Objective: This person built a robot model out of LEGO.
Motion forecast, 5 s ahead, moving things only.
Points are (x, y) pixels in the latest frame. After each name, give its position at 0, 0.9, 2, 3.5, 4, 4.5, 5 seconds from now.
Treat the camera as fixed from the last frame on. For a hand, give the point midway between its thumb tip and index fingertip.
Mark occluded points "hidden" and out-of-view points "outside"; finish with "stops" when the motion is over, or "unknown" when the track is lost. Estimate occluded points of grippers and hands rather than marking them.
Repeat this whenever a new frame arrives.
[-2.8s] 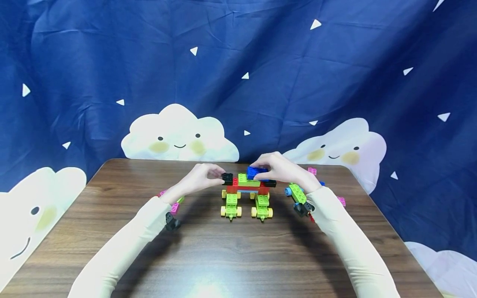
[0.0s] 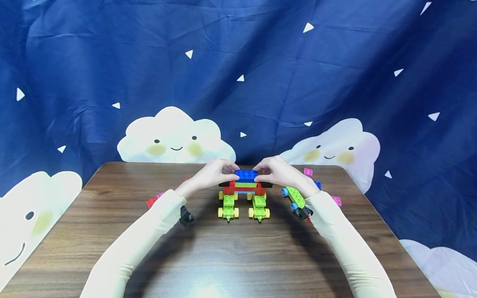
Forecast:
right hand: (259, 176) (258, 176) (259, 176) (292, 165) (312, 167) (318, 180) (318, 184)

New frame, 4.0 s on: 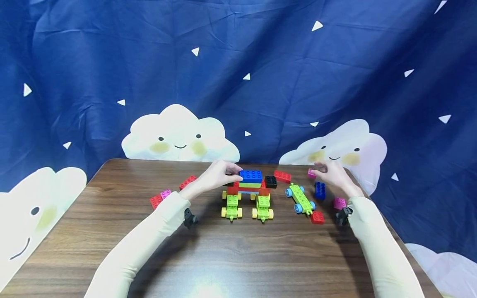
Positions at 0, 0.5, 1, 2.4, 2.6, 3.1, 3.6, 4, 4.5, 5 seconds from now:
blue 2x4 LEGO brick: (320, 190) (320, 190) (321, 191) (306, 171) (300, 168) (284, 165) (269, 169) (259, 171) (253, 172) (252, 173)
right hand: (318, 168) (323, 181) (323, 185) (309, 169) (303, 165) (286, 163) (271, 167) (261, 170) (256, 170) (254, 171)

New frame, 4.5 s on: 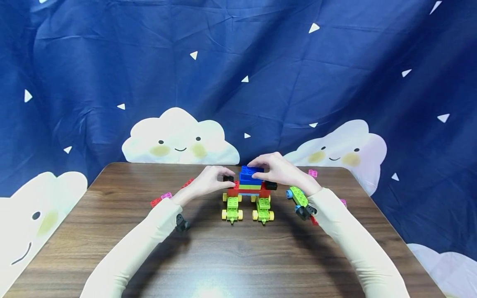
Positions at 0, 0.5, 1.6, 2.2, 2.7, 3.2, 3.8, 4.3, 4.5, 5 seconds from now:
left hand: (240, 180) (240, 180) (249, 171) (250, 172) (250, 172) (250, 172) (250, 174) (250, 174) (250, 173) (247, 169)

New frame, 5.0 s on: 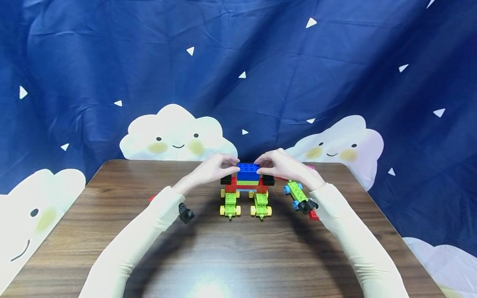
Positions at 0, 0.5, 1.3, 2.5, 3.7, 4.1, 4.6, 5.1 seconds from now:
red 2x4 LEGO brick: (186, 183) (186, 183) (188, 183) (208, 164) (238, 164) stops
left hand: (245, 166) (212, 163) (197, 183) (216, 162) (246, 164) stops

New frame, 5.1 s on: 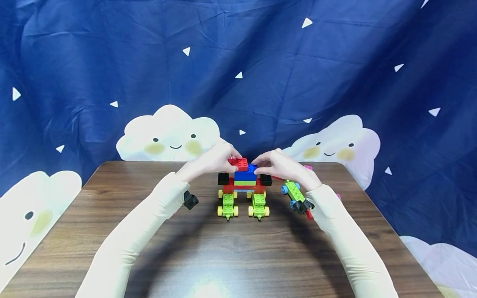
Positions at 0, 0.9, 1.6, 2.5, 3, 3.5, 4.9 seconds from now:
red 2x4 LEGO brick: (278, 178) (278, 178) (278, 178) (278, 178) (278, 178) (278, 178) (275, 166)
left hand: (245, 164) (246, 165) (248, 165) (248, 165) (239, 164) (234, 164) (233, 165)
right hand: (258, 170) (258, 170) (258, 169) (257, 170) (265, 165) (282, 163) (281, 166)

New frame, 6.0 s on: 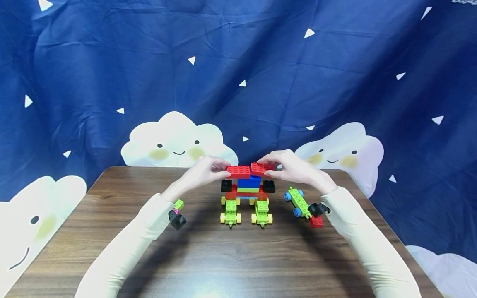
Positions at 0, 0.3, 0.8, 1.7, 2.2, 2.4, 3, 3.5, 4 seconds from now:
right hand: (266, 169) (264, 170) (260, 171) (259, 173) (257, 172) (254, 171) (256, 170) (259, 171) (260, 171)

